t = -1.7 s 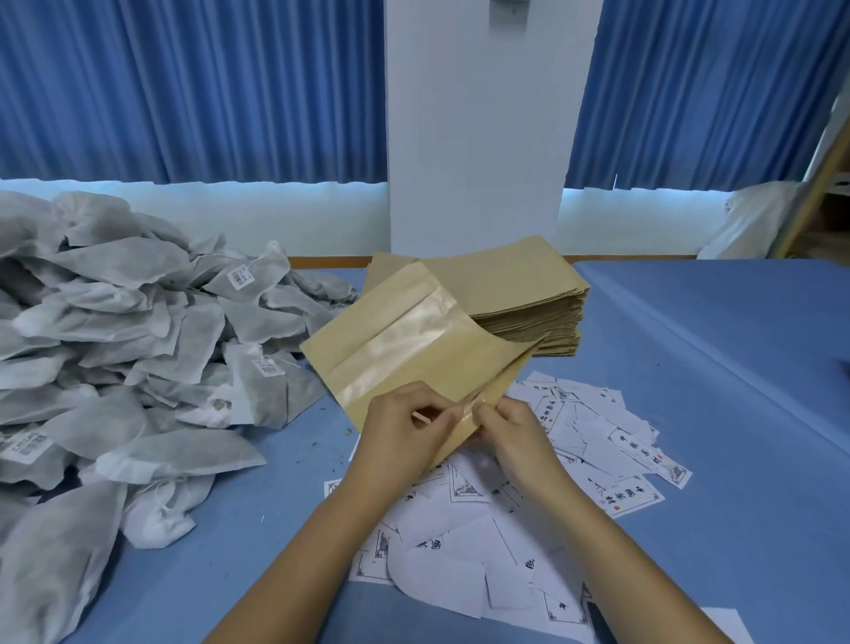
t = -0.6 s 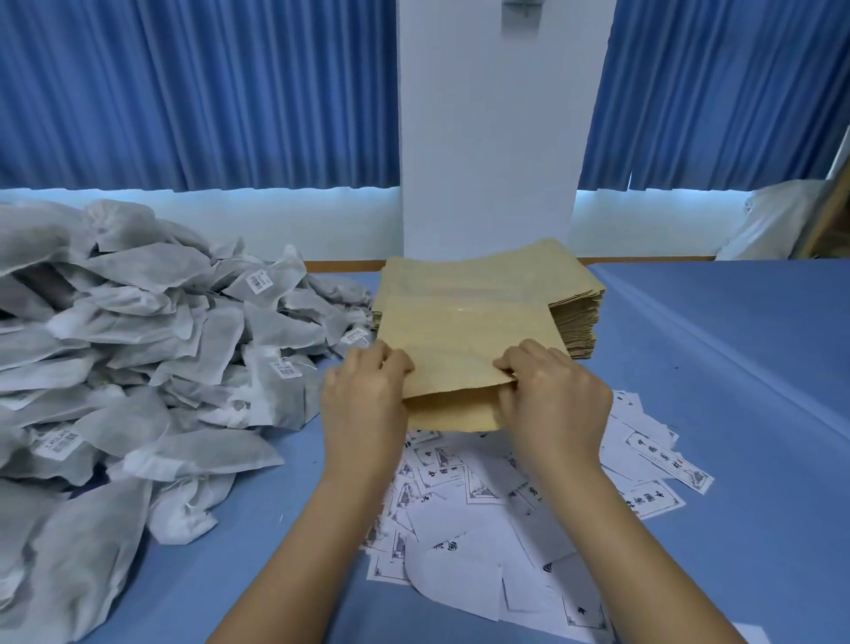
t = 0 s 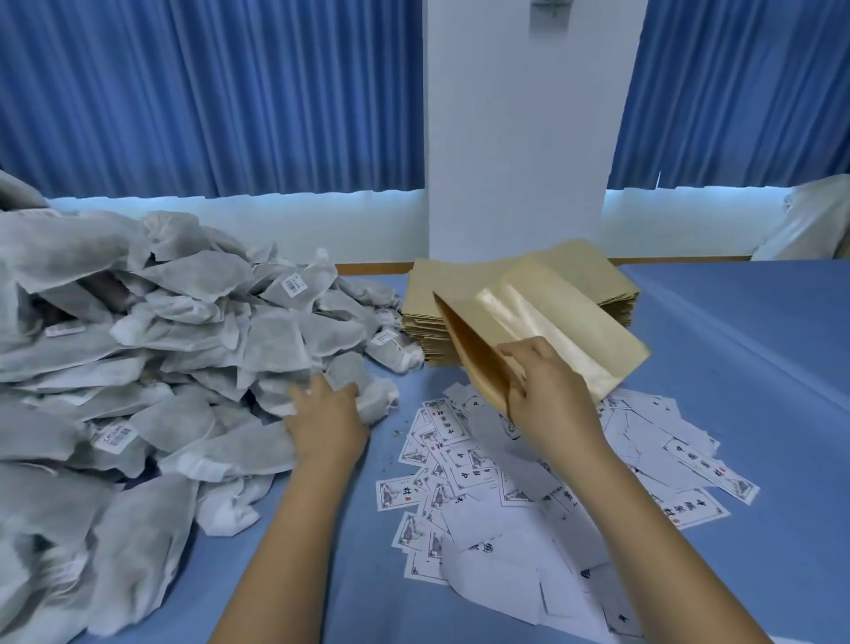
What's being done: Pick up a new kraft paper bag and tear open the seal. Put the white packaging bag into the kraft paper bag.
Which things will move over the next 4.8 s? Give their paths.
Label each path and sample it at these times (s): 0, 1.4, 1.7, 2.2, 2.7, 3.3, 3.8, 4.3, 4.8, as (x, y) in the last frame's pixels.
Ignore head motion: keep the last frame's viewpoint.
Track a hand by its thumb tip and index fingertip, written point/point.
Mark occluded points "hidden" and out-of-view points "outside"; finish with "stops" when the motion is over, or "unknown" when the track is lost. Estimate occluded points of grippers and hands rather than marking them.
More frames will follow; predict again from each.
kraft paper bag: (545, 332) (643, 375) (567, 341) (580, 362) (490, 354) (481, 402) (507, 392) stops
white packaging bag: (351, 389) (514, 395) (509, 435) (492, 427) (491, 386) (491, 415) (488, 408) (489, 401) (496, 399)
white packaging bag: (232, 451) (232, 451) (232, 451) (232, 451) (232, 451) (363, 404) (389, 409) (392, 401) (369, 382)
white packaging bag: (231, 503) (231, 503) (231, 503) (231, 503) (231, 503) (275, 493) (283, 488) stops
white packaging bag: (329, 333) (329, 333) (329, 333) (329, 333) (329, 333) (311, 363) (319, 378) (282, 422) (290, 423)
left hand: (362, 415)/(348, 387) (520, 423)/(523, 387) (500, 431)/(493, 436) (493, 416)/(494, 390) (432, 354)/(453, 355) (365, 426)/(346, 416) (404, 431)/(380, 396) (403, 405)/(377, 367) (402, 416)/(401, 384)
right hand: (519, 376)/(493, 342) (544, 362)/(562, 363) (491, 395)/(506, 392) (461, 382)/(497, 377) (531, 367)/(527, 360) (521, 373)/(485, 366) (509, 382)/(478, 392) (509, 368)/(480, 351) (522, 356)/(511, 347)

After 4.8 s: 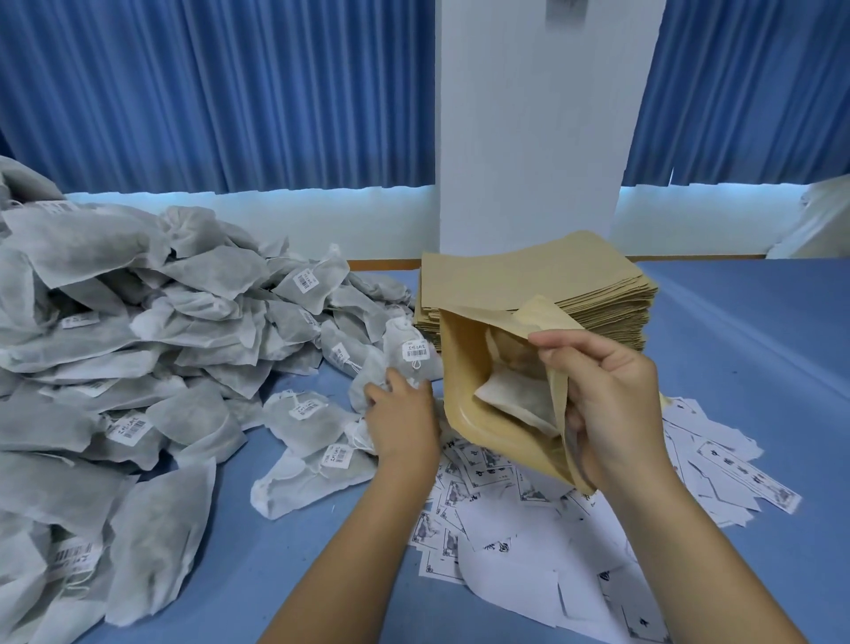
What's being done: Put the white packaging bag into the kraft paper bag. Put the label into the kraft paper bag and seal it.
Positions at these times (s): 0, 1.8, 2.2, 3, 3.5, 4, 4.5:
kraft paper bag: (525, 385) (470, 359) (494, 390) (571, 256) (579, 254) (508, 342) (525, 342)
white packaging bag: (382, 378) (478, 378) (534, 396) (709, 282) (673, 237) (551, 340) hidden
white printed paper label: hidden (825, 592) (825, 592) (842, 613) (815, 603) (656, 445) hidden
left hand: (414, 413)/(413, 381) (429, 324)/(432, 323) (437, 338)/(446, 330) (445, 232)/(450, 241) (459, 255)/(471, 238) (457, 357)/(456, 339) (481, 372)/(484, 370)
right hand: (541, 353)/(532, 344) (497, 360)/(497, 350) (533, 364)/(523, 358) (796, 611)/(783, 543) (751, 575)/(764, 536) (588, 420)/(603, 432) (495, 345)/(502, 333)

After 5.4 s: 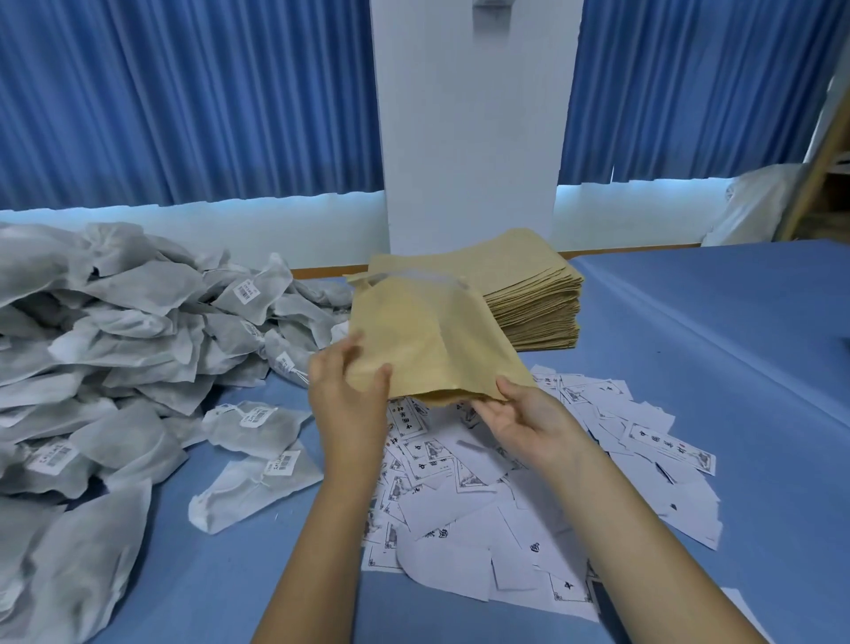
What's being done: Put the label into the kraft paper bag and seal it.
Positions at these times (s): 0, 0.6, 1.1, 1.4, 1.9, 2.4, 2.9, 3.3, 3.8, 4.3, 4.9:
kraft paper bag: (432, 339) (430, 348) (425, 354) (425, 354) (440, 354) (448, 352) (453, 351) (436, 347) (420, 348) (429, 345) (418, 347)
left hand: (386, 364)/(367, 333) (424, 390)/(406, 386) (453, 400)/(446, 398) (443, 397)/(429, 391) (429, 389)/(407, 382) (417, 385)/(404, 388) (391, 380)/(395, 386) (435, 396)/(430, 396) (404, 387)/(407, 391) (395, 380)/(391, 383) (330, 390)/(344, 386)
right hand: (487, 383)/(476, 374) (492, 384)/(493, 382) (459, 401)/(460, 392) (454, 403)/(457, 394) (449, 402)/(453, 383) (446, 399)/(452, 390) (450, 396)/(455, 386) (462, 393)/(469, 382) (472, 384)/(470, 390) (485, 380)/(473, 387) (473, 397)/(471, 386)

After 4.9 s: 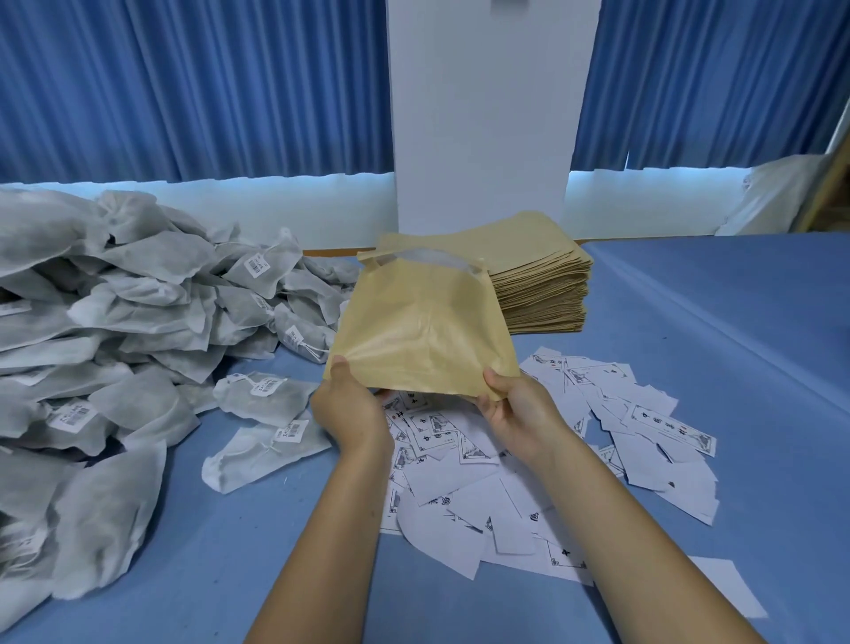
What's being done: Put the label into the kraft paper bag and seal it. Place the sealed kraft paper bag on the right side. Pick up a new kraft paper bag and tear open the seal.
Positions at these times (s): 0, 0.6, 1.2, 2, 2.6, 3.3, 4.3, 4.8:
kraft paper bag: (425, 325) (553, 246) outside outside outside outside hidden hidden
kraft paper bag: (483, 242) (483, 242) (483, 242) (483, 242) (482, 254) (493, 321) (454, 303) (441, 299)
left hand: (339, 363)/(352, 359) (501, 268)/(500, 269) outside (582, 311)/(574, 301) (466, 302)/(460, 284) (396, 340)/(416, 324) (469, 385)/(471, 391) (478, 390)/(475, 371)
right hand: (478, 375)/(476, 364) (614, 301)/(617, 282) outside (593, 355)/(588, 353) (562, 368)/(548, 374) (577, 325)/(564, 340) (478, 380)/(469, 378) (485, 374)/(471, 375)

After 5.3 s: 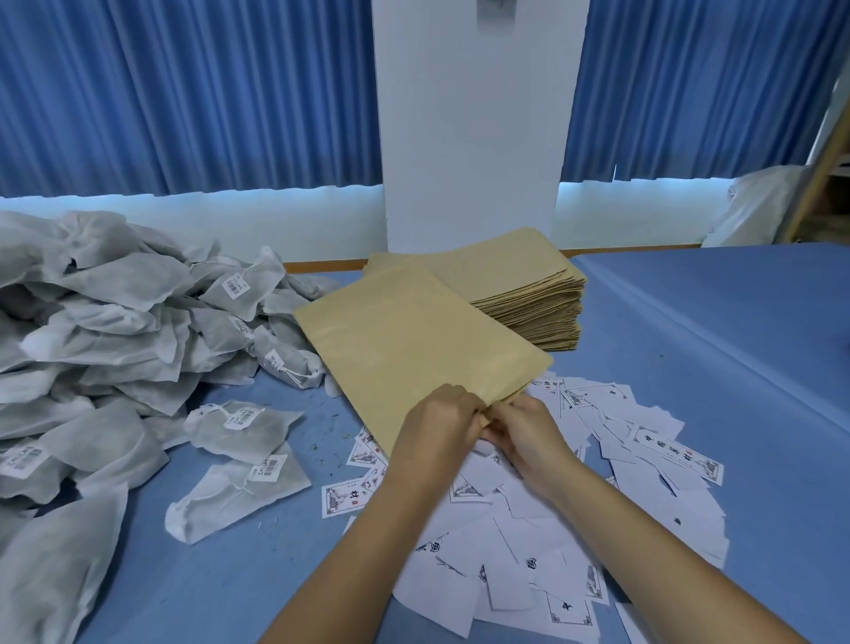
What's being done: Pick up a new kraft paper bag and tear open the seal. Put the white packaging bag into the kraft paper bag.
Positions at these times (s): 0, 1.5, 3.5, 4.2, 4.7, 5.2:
kraft paper bag: (418, 348) (444, 341) (478, 331) (477, 279) (438, 317) (481, 307)
white packaging bag: (236, 493) (236, 493) (444, 407) hidden hidden hidden
white packaging bag: (240, 430) (240, 430) (448, 393) hidden hidden hidden
left hand: (476, 410)/(481, 406) (408, 393)/(442, 344) (404, 420)/(423, 422) (474, 341)/(469, 344) (440, 324)/(442, 321) (341, 339)/(322, 310)
right hand: (481, 416)/(473, 410) (503, 420)/(481, 420) (470, 377)/(459, 387) (482, 373)/(462, 369) (454, 377)/(430, 386) (485, 351)/(467, 355)

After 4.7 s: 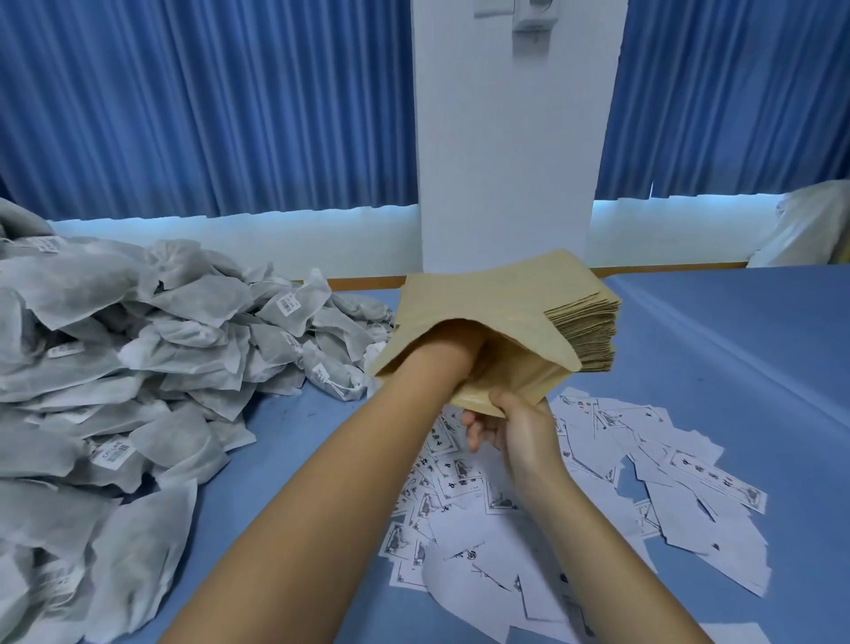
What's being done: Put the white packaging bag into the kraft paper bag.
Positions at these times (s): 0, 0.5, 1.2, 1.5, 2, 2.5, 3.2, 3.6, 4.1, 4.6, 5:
kraft paper bag: (478, 339) (517, 330) (526, 338) (526, 328) (525, 313) (506, 317) (506, 326) (515, 327) (521, 331) (492, 324) (482, 335)
white packaging bag: (377, 364) (394, 374) (413, 351) (528, 423) (502, 326) (502, 327) (502, 328) (512, 328) hidden hidden hidden
white packaging bag: (333, 372) (333, 372) (333, 372) (333, 372) (333, 372) (333, 372) (387, 358) (394, 372) (464, 366) hidden hidden
left hand: (477, 344)/(478, 341) (383, 355)/(366, 328) (419, 355)/(398, 353) (531, 434)/(541, 390) (466, 348)/(492, 314) (506, 350)/(504, 335) (400, 382)/(399, 369) (404, 379)/(396, 383) (453, 351)/(457, 353) (493, 357)/(487, 346) (502, 351)/(513, 322)
right hand: (490, 394)/(469, 402) (520, 370)/(503, 374) (521, 378)/(506, 370) unknown

